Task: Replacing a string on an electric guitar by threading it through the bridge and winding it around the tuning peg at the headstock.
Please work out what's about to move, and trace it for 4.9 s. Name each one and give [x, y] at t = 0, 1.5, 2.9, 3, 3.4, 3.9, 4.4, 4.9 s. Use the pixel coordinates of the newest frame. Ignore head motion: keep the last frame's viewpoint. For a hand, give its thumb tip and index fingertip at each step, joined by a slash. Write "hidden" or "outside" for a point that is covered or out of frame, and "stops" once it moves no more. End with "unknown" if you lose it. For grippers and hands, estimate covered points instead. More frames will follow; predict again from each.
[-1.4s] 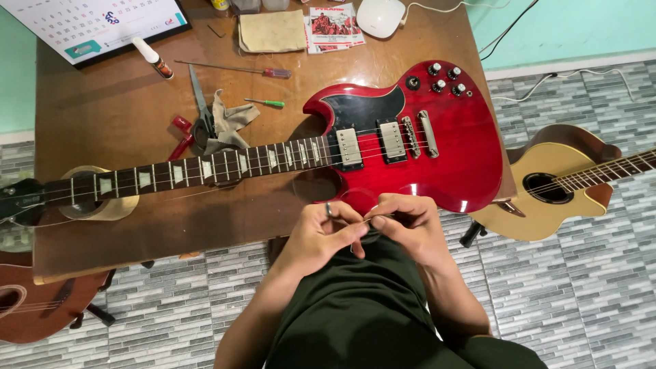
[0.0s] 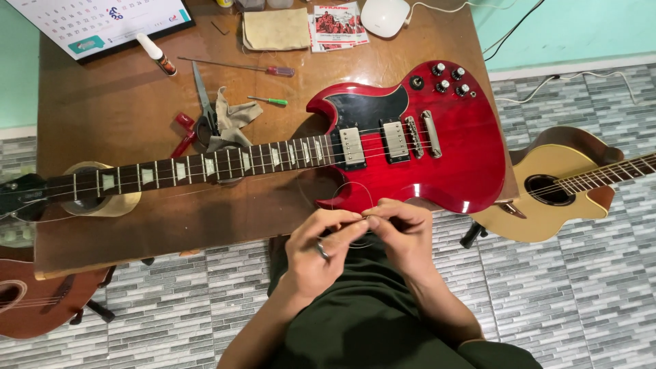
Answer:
thin metal guitar string: [357, 212] [361, 216] [363, 197] [365, 197] [369, 194] [372, 190] [366, 204] [365, 205]
left hand: [353, 223]/[371, 225] [350, 233]/[357, 242] [340, 212]/[342, 210] [340, 214]/[341, 215] [349, 214]/[350, 214] [347, 214]/[351, 206] [347, 217]/[356, 217] [347, 220]/[347, 215]
right hand: [366, 221]/[363, 217] [370, 218]/[369, 216] [358, 214]/[359, 210] [357, 212]/[358, 207] [356, 209]/[354, 206] [353, 204]/[349, 202] [364, 205]/[361, 207] [358, 215]/[358, 221]

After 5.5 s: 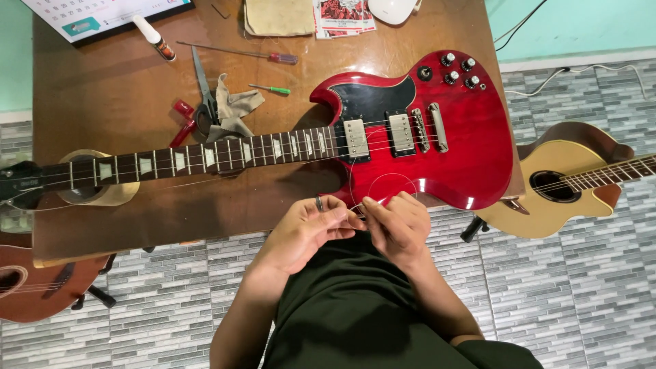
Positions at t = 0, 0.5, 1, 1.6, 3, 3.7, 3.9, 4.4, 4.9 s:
thin metal guitar string: [374, 195] [353, 203] [357, 210] [358, 212] [361, 227] [364, 234] [363, 232] [356, 220] [352, 218]
left hand: [346, 207]/[347, 214] [348, 209]/[349, 206] [347, 214]/[349, 206] [351, 218]/[354, 214] [348, 244]/[362, 227] [354, 248]/[365, 242] [365, 249]/[367, 243] [334, 228]/[339, 203] [351, 229]/[351, 224]
right hand: [364, 205]/[363, 202] [351, 203]/[350, 204] [357, 206]/[353, 210] [360, 211]/[357, 218] [370, 222]/[367, 230] [372, 229]/[369, 231] [368, 230]/[367, 232] [375, 214]/[371, 216] [357, 221]/[357, 219]

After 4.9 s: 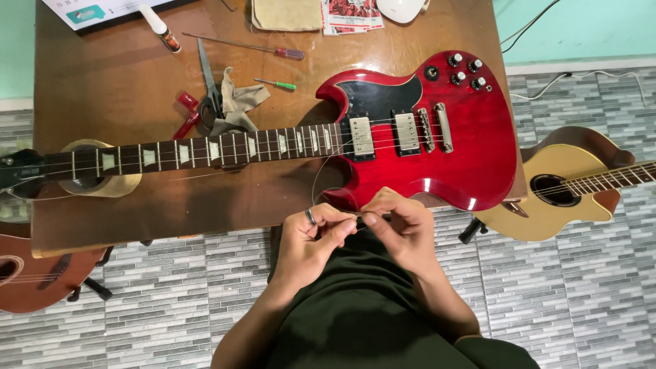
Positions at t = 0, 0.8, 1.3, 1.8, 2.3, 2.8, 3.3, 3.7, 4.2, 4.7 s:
thin metal guitar string: [357, 215] [358, 216] [358, 219] [354, 224] [351, 216] [352, 227] [352, 197] [348, 190] [326, 184] [355, 195]
left hand: [356, 226]/[355, 221] [354, 221]/[358, 214] [355, 226]/[364, 222] [355, 239]/[357, 239] [348, 219]/[352, 218] [349, 231]/[352, 234] [327, 208]/[337, 198] [302, 180]/[312, 213] [219, 183]/[241, 205] [338, 198]/[340, 200]
right hand: [362, 219]/[362, 216] [363, 216]/[358, 213] [362, 225]/[361, 226] [366, 243]/[360, 242] [354, 223]/[353, 227] [358, 227]/[354, 226] [354, 198]/[346, 188] [347, 206]/[342, 195] [351, 204]/[343, 197] [338, 223]/[333, 219]

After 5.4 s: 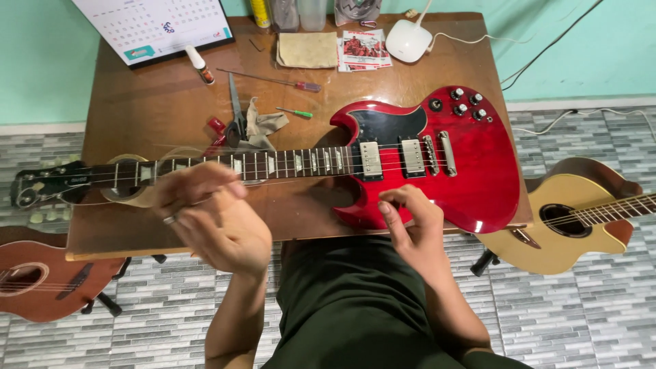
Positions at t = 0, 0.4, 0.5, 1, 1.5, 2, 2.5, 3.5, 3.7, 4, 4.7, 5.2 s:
thin metal guitar string: [318, 182] [338, 191] [337, 184] [328, 211] [331, 219] [308, 220] [339, 217] [317, 194] [329, 184] [329, 194] [309, 179] [315, 188]
left hand: [182, 220]/[188, 177] [311, 251]/[347, 171] [327, 241]/[352, 168] [310, 202]/[306, 181] [292, 160]/[311, 180] [271, 157]/[295, 166] [243, 161]/[261, 170] [307, 179]/[308, 170] [331, 185]/[329, 179] [337, 217]/[329, 198] [241, 178]/[256, 185] [304, 202]/[291, 177]
right hand: [382, 203]/[378, 196] [340, 202]/[358, 164] [347, 192]/[355, 172] [366, 173]/[361, 172] [334, 192]/[317, 189] [394, 226]/[391, 230] [472, 205]/[473, 202] [364, 223]/[369, 200] [330, 211]/[335, 196] [341, 195]/[338, 192] [343, 203]/[335, 193] [340, 216]/[328, 207]

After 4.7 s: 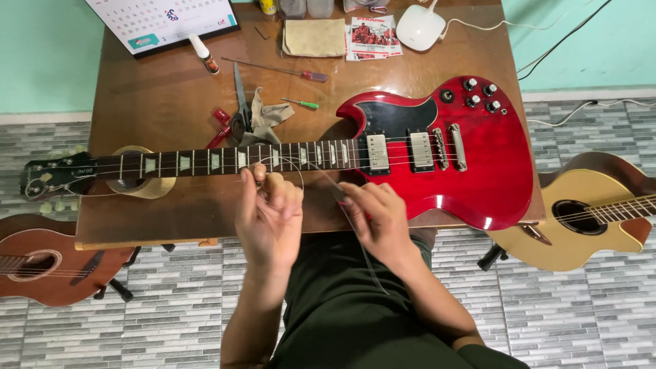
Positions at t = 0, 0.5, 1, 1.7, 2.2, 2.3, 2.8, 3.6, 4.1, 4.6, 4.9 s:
thin metal guitar string: [313, 174] [318, 184] [313, 176] [318, 204] [341, 204] [346, 203] [338, 187] [325, 195] [345, 203] [348, 191] [347, 192]
left hand: [243, 173]/[258, 180] [307, 199]/[293, 173] [306, 175]/[297, 151] [305, 209]/[309, 222] [324, 191]/[333, 207] [328, 191]/[339, 204] [302, 182]/[313, 185] [303, 189]/[316, 183] [328, 187]/[340, 199] [330, 177]/[344, 186] [330, 179]/[342, 184]
right hand: [348, 199]/[340, 189] [344, 212]/[332, 204] [391, 212]/[378, 200] [506, 140]/[498, 133] [380, 201]/[377, 176] [351, 206]/[354, 176] [362, 186]/[342, 180] [335, 200]/[327, 201] [354, 191]/[350, 185] [357, 175]/[347, 176] [361, 177]/[350, 173]

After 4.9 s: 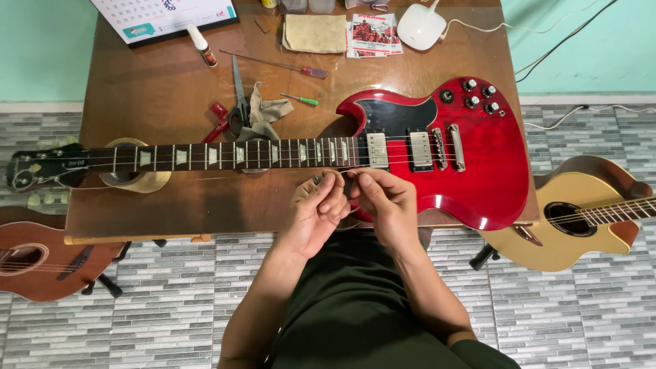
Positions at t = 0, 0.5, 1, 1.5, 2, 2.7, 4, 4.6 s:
thin metal guitar string: [348, 190] [354, 189] [355, 185] [344, 178] [337, 194] [342, 188] [348, 192] [332, 183]
left hand: [332, 176]/[344, 181] [335, 174]/[348, 180] [339, 180]/[351, 174] [326, 180]/[340, 179] [318, 172]/[329, 168] [333, 178]/[344, 189] [332, 177]/[341, 195] [312, 169]/[324, 185]
right hand: [363, 175]/[351, 171] [369, 173]/[360, 167] [364, 168]/[355, 165] [356, 172]/[346, 169] [343, 203]/[339, 202] [345, 177]/[339, 180] [356, 187]/[347, 182] [358, 202]/[355, 196]

